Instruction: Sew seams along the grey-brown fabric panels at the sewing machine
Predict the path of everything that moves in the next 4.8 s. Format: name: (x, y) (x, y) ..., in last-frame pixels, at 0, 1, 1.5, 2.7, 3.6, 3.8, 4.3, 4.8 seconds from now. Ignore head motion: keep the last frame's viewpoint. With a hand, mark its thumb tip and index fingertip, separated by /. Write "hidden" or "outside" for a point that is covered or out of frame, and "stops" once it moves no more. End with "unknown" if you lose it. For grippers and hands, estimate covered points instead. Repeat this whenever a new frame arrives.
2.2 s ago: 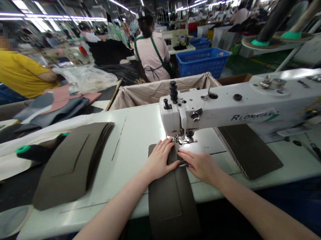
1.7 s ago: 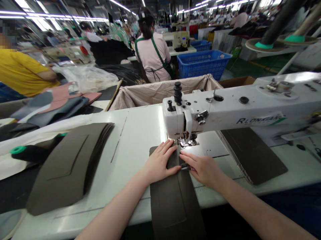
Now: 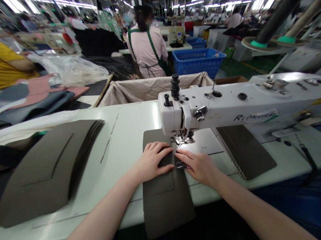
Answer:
grey-brown fabric panel: (165, 176) (161, 146) (157, 134) (154, 122) (146, 139) (130, 163) (158, 191) (167, 193)
small thread snips: (181, 165) (182, 166) (183, 166) (182, 164) (183, 165) (183, 164) (230, 215) (226, 212)
left hand: (172, 166)/(175, 150) (172, 164)/(176, 150) (171, 162)/(176, 149) (170, 157)/(172, 141) (152, 146)/(149, 136) (130, 180)/(135, 164) (136, 209)/(154, 197) (171, 216)/(174, 196)
right hand: (187, 167)/(176, 155) (188, 167)/(176, 156) (190, 167)/(177, 155) (189, 165)/(177, 156) (188, 168)/(180, 158) (189, 168)/(181, 160) (229, 218)/(232, 225) (227, 220)/(232, 227)

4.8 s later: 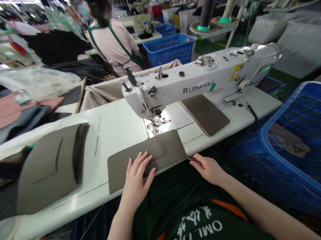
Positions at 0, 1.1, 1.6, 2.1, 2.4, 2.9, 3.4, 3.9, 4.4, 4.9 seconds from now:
grey-brown fabric panel: (147, 157) (131, 171) (38, 168) (37, 158) (42, 162) stops
grey-brown fabric panel: (207, 113) (207, 113) (207, 113) (206, 114) (176, 140) (149, 175) (150, 160) stops
small thread snips: (193, 159) (190, 159) (201, 153) (209, 133) (167, 190) (153, 136) (160, 137) stops
left hand: (153, 170)/(153, 158) (117, 176)/(113, 172) (28, 160)/(24, 168) (77, 152)/(65, 145) (153, 149)/(157, 136) (145, 163)/(148, 152) (151, 147)/(151, 135) (153, 144)/(153, 132) stops
right hand: (193, 163)/(197, 167) (191, 161)/(183, 150) (198, 153)/(192, 146) (211, 134)/(206, 128) (169, 187)/(169, 181) (156, 139)/(148, 130) (162, 137)/(155, 130) stops

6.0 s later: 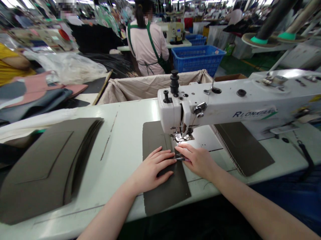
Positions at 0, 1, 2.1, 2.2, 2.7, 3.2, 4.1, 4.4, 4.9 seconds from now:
grey-brown fabric panel: (162, 164) (155, 135) (152, 123) (152, 122) (152, 122) (152, 123) (142, 197) (160, 184) (164, 182)
small thread snips: (180, 158) (180, 158) (181, 159) (181, 159) (181, 159) (181, 159) (190, 150) (234, 198) (223, 198)
left hand: (171, 173)/(179, 163) (168, 165)/(174, 155) (169, 159)/(170, 143) (169, 160)/(170, 142) (169, 160)/(169, 143) (168, 161)/(166, 142) (106, 228)/(126, 204) (135, 195)/(147, 183) (149, 195)/(152, 179)
right hand: (184, 159)/(177, 149) (185, 159)/(176, 148) (187, 159)/(176, 149) (187, 159)/(176, 149) (187, 159)/(176, 149) (186, 160)/(176, 150) (189, 155)/(185, 152) (226, 199)/(226, 203) (225, 207)/(225, 207)

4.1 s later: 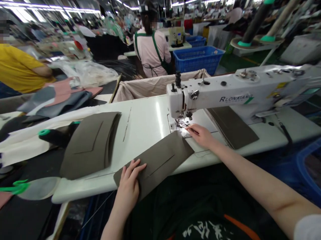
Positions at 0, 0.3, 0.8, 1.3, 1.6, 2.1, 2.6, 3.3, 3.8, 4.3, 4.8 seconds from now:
grey-brown fabric panel: (155, 163) (168, 154) (171, 153) stops
small thread snips: (190, 129) (220, 156) (215, 164) (213, 162) (212, 161) (216, 160) (205, 161) (163, 155) (166, 152) (156, 158) (209, 145)
left hand: (133, 180)/(145, 167) (151, 160)/(159, 153) (161, 160)/(162, 151) (160, 160)/(162, 151) (160, 160)/(162, 150) (154, 159)/(158, 152) (158, 162)/(162, 158) (151, 156)/(152, 155) (153, 157)/(153, 158) (151, 155)/(151, 158) (159, 172)/(157, 181)
right hand: (189, 131)/(186, 131) (215, 156)/(215, 161) (216, 168)/(217, 169) (214, 167)/(215, 169) (212, 165)/(214, 168) (216, 163)/(212, 154) (199, 164)/(203, 164) (163, 158)/(170, 158) (166, 154)/(173, 155) (155, 159)/(161, 157) (208, 149)/(205, 150)

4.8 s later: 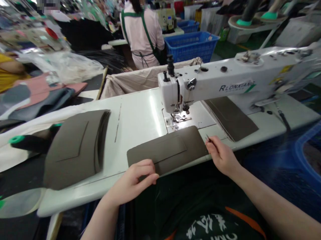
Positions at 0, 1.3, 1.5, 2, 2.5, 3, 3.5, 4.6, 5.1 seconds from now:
grey-brown fabric panel: (168, 153) (172, 156) (172, 155) (172, 155) (174, 154) (173, 153) (173, 154) (172, 151) (151, 156)
small thread snips: (209, 141) (212, 163) (211, 162) (210, 161) (215, 159) (216, 158) (215, 158) (223, 156) (217, 167)
left hand: (156, 175)/(155, 185) (195, 164)/(205, 153) (196, 164)/(204, 153) (197, 163)/(204, 153) (206, 158)/(207, 153) (208, 156)/(204, 153) (208, 156)/(204, 153) (173, 150)/(165, 135) (137, 155)/(133, 150)
right hand: (208, 145)/(205, 146) (213, 168)/(213, 169) (213, 166)/(212, 167) (212, 166)/(212, 168) (217, 164)/(216, 166) (218, 163)/(219, 166) (218, 162)/(218, 165) (224, 161)/(220, 151) (215, 168)/(208, 158)

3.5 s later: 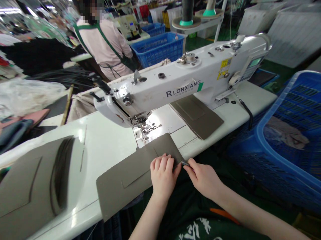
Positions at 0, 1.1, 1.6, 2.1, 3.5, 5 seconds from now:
grey-brown fabric panel: (137, 173) (139, 168) (107, 185) (9, 204) (7, 198) (7, 198)
grey-brown fabric panel: (198, 116) (198, 116) (198, 116) (198, 116) (135, 182) (152, 171)
small thread snips: (185, 164) (191, 161) (187, 173) (194, 151) (141, 146) (149, 146)
left hand: (178, 163)/(174, 161) (141, 167)/(130, 153) (87, 190)/(87, 183) (29, 175)/outside (130, 180)/(131, 163) (141, 157)/(141, 142)
right hand: (187, 168)/(189, 170) (191, 167)/(188, 155) (186, 175)/(179, 165) (191, 155)/(187, 146) (148, 147)/(137, 141) (155, 144)/(143, 138)

